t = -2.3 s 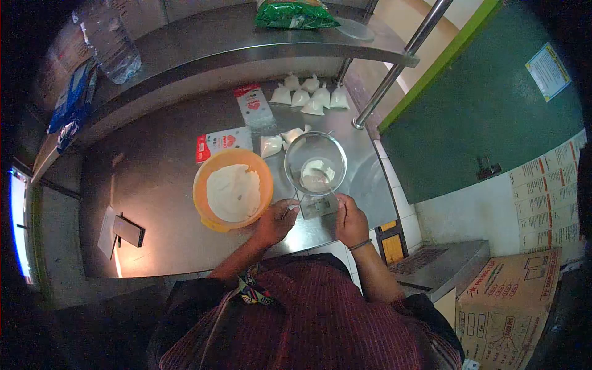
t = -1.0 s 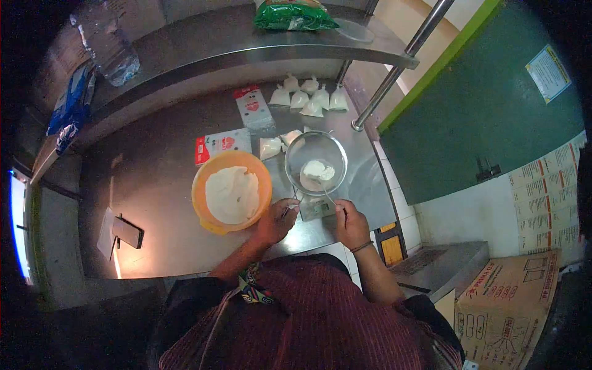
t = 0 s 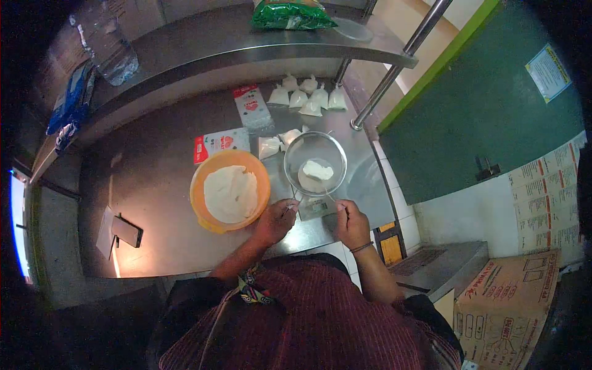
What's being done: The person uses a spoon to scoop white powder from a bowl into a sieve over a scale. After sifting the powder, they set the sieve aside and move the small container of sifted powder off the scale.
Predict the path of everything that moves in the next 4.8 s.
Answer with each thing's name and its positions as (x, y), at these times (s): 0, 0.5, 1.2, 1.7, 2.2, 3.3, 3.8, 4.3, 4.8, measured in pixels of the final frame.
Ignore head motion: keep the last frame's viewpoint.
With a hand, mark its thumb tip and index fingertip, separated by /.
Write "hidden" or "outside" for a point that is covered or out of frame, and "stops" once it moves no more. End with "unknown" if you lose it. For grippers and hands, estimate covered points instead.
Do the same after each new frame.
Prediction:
metal spoon: (328, 196) (326, 196) (331, 192) (352, 182) (344, 180) (339, 173) (338, 180) stops
left hand: (295, 206)/(296, 203) (295, 208)/(296, 204) (294, 213)/(295, 210) (301, 213)/(301, 209) (308, 214)/(306, 207) stops
right hand: (340, 205)/(339, 201) (340, 206)/(341, 201) (341, 207)/(342, 201) (361, 196)/(358, 186) (356, 192)/(352, 184) (359, 188)/(350, 177) (356, 195)/(346, 182) (349, 191)/(341, 178) (349, 189)/(343, 180)

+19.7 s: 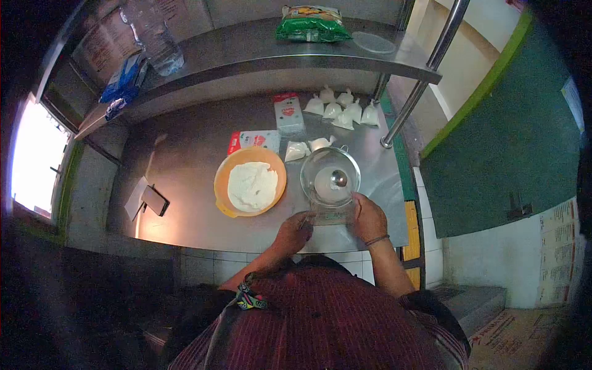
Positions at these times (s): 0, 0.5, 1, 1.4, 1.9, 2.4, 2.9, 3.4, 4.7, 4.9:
metal spoon: (350, 190) (344, 199) (350, 187) (351, 188) (352, 189) (348, 186) (349, 190) (348, 190) (342, 202) (343, 202)

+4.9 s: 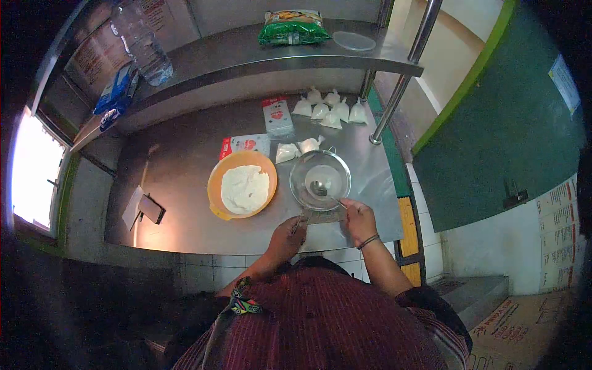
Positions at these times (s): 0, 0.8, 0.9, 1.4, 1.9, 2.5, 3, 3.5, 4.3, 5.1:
metal spoon: (333, 199) (330, 200) (337, 194) (339, 187) (339, 185) (341, 184) (339, 188) (339, 184) (341, 189) (364, 181)
right hand: (348, 205)/(341, 201) (345, 207)/(336, 206) (350, 200)/(343, 197) (355, 202)/(351, 189) (356, 200)/(351, 189) (358, 198)/(353, 187) (357, 201)/(352, 191) (357, 198)/(352, 187) (358, 197)/(353, 189) (375, 195)/(374, 186)

